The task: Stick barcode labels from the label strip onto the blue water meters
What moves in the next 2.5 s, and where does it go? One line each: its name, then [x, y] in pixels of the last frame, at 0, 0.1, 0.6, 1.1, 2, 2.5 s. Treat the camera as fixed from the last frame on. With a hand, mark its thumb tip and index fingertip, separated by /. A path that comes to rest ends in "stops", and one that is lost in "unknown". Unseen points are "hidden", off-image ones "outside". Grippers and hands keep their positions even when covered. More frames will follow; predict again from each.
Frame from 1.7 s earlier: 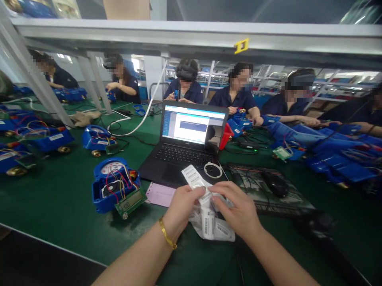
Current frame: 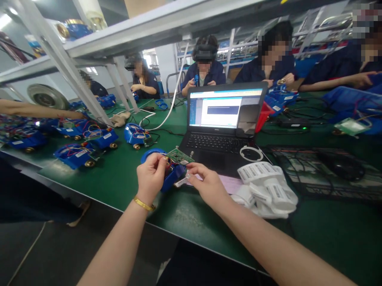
small white barcode label: [181, 182] [179, 178] [175, 173] stops
right hand: [188, 176]/[188, 178] [184, 173]/[184, 175] [179, 168]/[180, 169] stops

